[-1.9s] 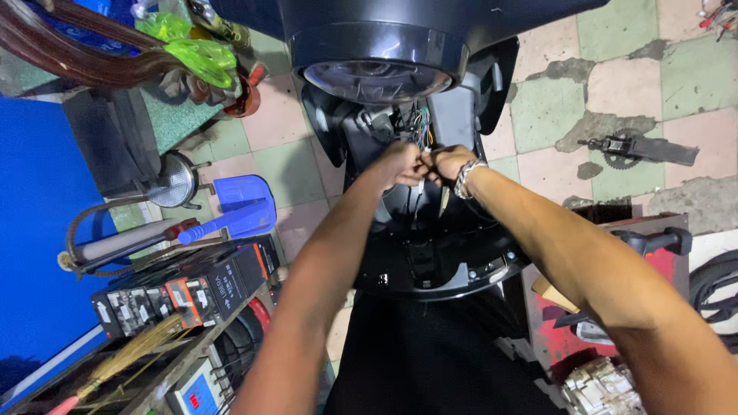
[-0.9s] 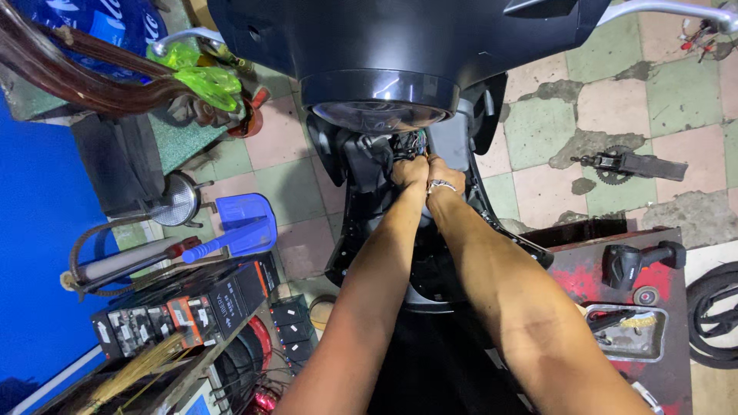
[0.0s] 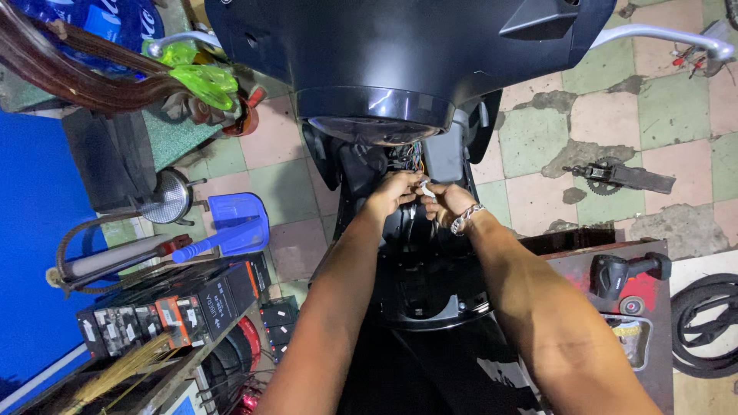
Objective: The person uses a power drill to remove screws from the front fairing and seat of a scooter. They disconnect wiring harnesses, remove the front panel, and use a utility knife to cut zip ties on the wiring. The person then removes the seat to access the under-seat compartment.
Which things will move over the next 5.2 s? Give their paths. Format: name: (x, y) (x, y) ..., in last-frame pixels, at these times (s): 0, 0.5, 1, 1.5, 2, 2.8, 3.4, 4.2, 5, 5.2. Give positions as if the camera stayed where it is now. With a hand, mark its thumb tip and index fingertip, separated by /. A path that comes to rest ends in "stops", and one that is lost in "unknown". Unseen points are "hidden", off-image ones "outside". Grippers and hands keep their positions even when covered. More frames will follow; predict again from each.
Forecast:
right hand: (427, 185)/(419, 192) (425, 179)/(422, 189) (430, 176)/(430, 181) (430, 196)/(422, 196) (430, 188)/(427, 187) (425, 184)/(429, 186) (425, 183)/(418, 194) stops

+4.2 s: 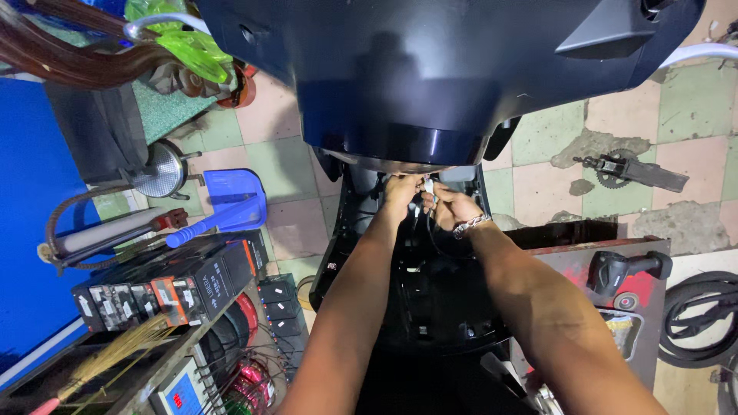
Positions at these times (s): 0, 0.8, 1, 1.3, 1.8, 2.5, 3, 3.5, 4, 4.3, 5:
wiring harness with white connectors: (428, 186) (428, 185) (429, 184) (430, 184) (430, 166) (426, 178) (426, 181) (428, 180) (431, 173) (430, 173) (428, 158)
left hand: (422, 173)/(423, 173) (420, 170)/(421, 170) (423, 166)/(423, 166) (421, 165)/(423, 166) (427, 153)/(423, 153) (415, 196)/(407, 182) (416, 196)/(417, 190) (429, 197)/(417, 194) (420, 183)/(430, 193) (421, 178)/(427, 181) (425, 164)/(415, 180)
right hand: (436, 186)/(423, 186) (434, 179)/(420, 186) (435, 178)/(425, 188) (433, 178)/(427, 190) (433, 164)/(440, 180) (438, 181)/(437, 184) (429, 183)/(424, 183) (420, 172)/(423, 182) (425, 167)/(421, 176) (429, 166)/(424, 172) (429, 159)/(425, 168)

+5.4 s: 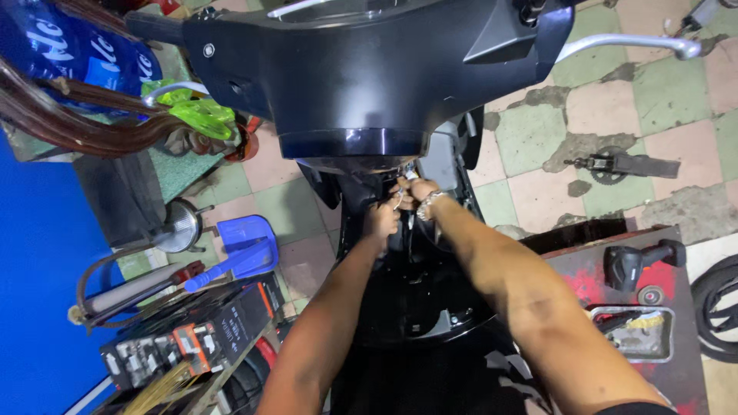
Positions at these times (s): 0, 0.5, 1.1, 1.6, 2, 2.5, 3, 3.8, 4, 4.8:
left hand: (396, 194)/(402, 203) (404, 210)/(408, 203) (400, 208)/(399, 194) (402, 206)/(401, 193) (401, 203)/(398, 192) (399, 206)/(398, 202) (406, 197)/(408, 201) (401, 198)/(408, 206) (396, 199)/(400, 206) (393, 201)/(396, 203)
right hand: (397, 177)/(391, 183) (407, 183)/(407, 184) (409, 187)/(405, 185) (407, 194)/(403, 190) (404, 196)/(403, 193) (403, 193)/(403, 196) (406, 182)/(406, 195) (407, 179)/(405, 185) (408, 187)/(407, 187) (417, 190)/(414, 183)

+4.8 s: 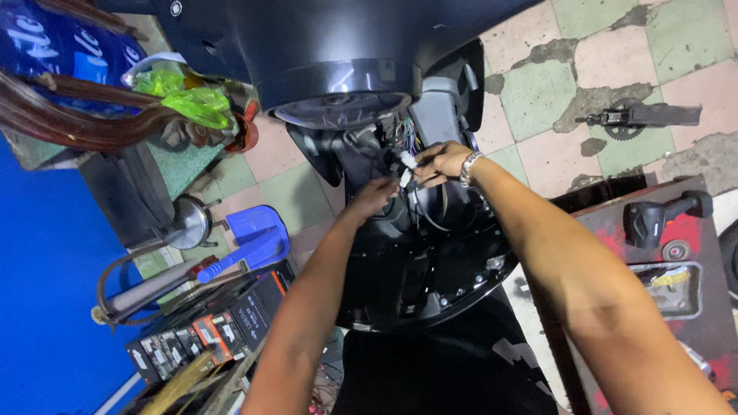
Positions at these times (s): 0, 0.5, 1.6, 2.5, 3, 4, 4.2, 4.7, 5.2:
wiring harness with white connectors: (407, 168) (442, 183) (442, 183) (442, 183) (442, 183) (442, 183) (442, 183) (442, 183) (547, 241)
red and teal utility knife: hidden hidden hidden hidden outside (672, 329) (714, 338) outside (668, 181)
left hand: (396, 185)/(400, 187) (425, 254)/(420, 233) outside outside outside (686, 342)/(667, 317) outside/(722, 339) outside/(735, 247) (502, 228)/(487, 245)
right hand: (418, 170)/(414, 163) (507, 239)/(509, 221) outside outside outside (677, 341)/(662, 341) (708, 334)/(701, 337) outside (656, 184)/(651, 183)

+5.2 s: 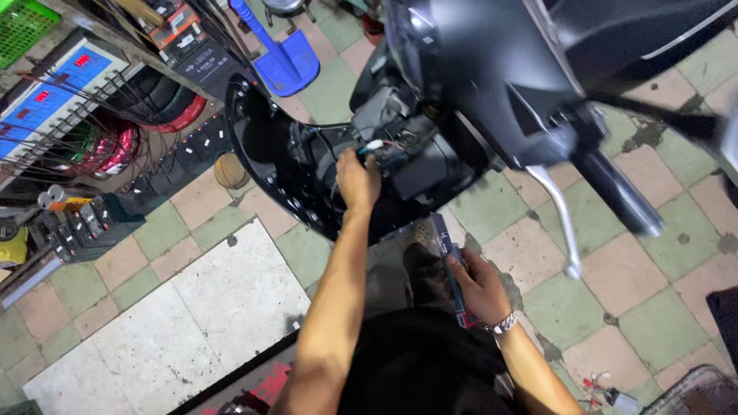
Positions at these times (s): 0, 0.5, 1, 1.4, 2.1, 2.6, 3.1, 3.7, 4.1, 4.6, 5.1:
wiring harness with white connectors: (374, 150) (387, 129) (374, 122) (369, 119) (361, 111) (357, 110) (355, 115) (357, 115) stops
red and teal utility knife: (454, 274) (421, 179) (405, 148) (402, 150) (398, 156) (397, 159) (396, 160) (399, 162) stops
left hand: (374, 155)/(353, 147) (391, 151)/(388, 152) (382, 153)/(383, 150) (380, 154)/(383, 161) (378, 154)/(383, 155) (379, 150)/(385, 152) (379, 151)/(385, 150) stops
right hand: (450, 261)/(449, 266) (414, 171)/(415, 180) (394, 138)/(397, 150) (390, 140)/(393, 148) (388, 141)/(386, 146) (387, 146)/(382, 147) (387, 146)/(380, 146) (389, 147)/(383, 148) (389, 147)/(384, 148) (390, 149)/(384, 152) (392, 150)/(387, 154)

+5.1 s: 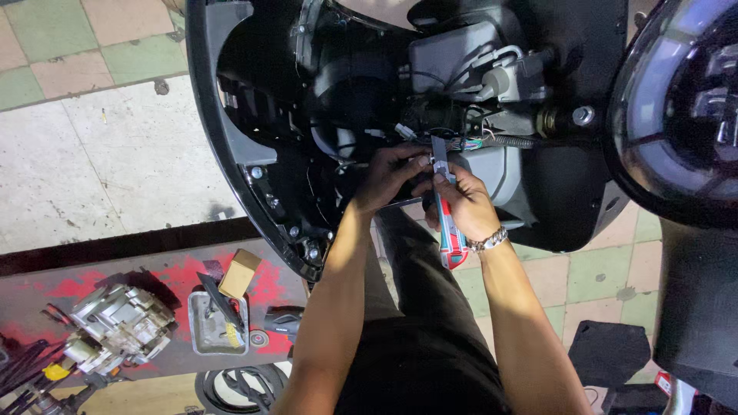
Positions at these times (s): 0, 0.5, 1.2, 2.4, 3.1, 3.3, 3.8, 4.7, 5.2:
wiring harness with white connectors: (428, 157) (423, 158) (422, 153) (424, 157) (421, 159) (421, 159) (418, 161) (416, 160) (408, 157)
red and teal utility knife: (445, 205) (443, 205) (441, 205) (446, 207) (445, 208) (446, 208) (444, 208) (443, 184) (436, 157)
left hand: (425, 159)/(435, 153) (420, 161)/(430, 156) (418, 153)/(427, 149) (422, 160)/(432, 151) (419, 164)/(429, 158) (421, 165)/(430, 157) (419, 167)/(429, 165) (411, 167)/(415, 160) (420, 180)/(401, 180)
right hand: (439, 175)/(427, 170) (434, 176)/(420, 169) (433, 181)/(422, 166) (434, 182)/(423, 168) (432, 183)/(422, 173) (432, 183)/(423, 174) (429, 183)/(419, 176) (429, 153)/(427, 162) (420, 149)/(424, 148)

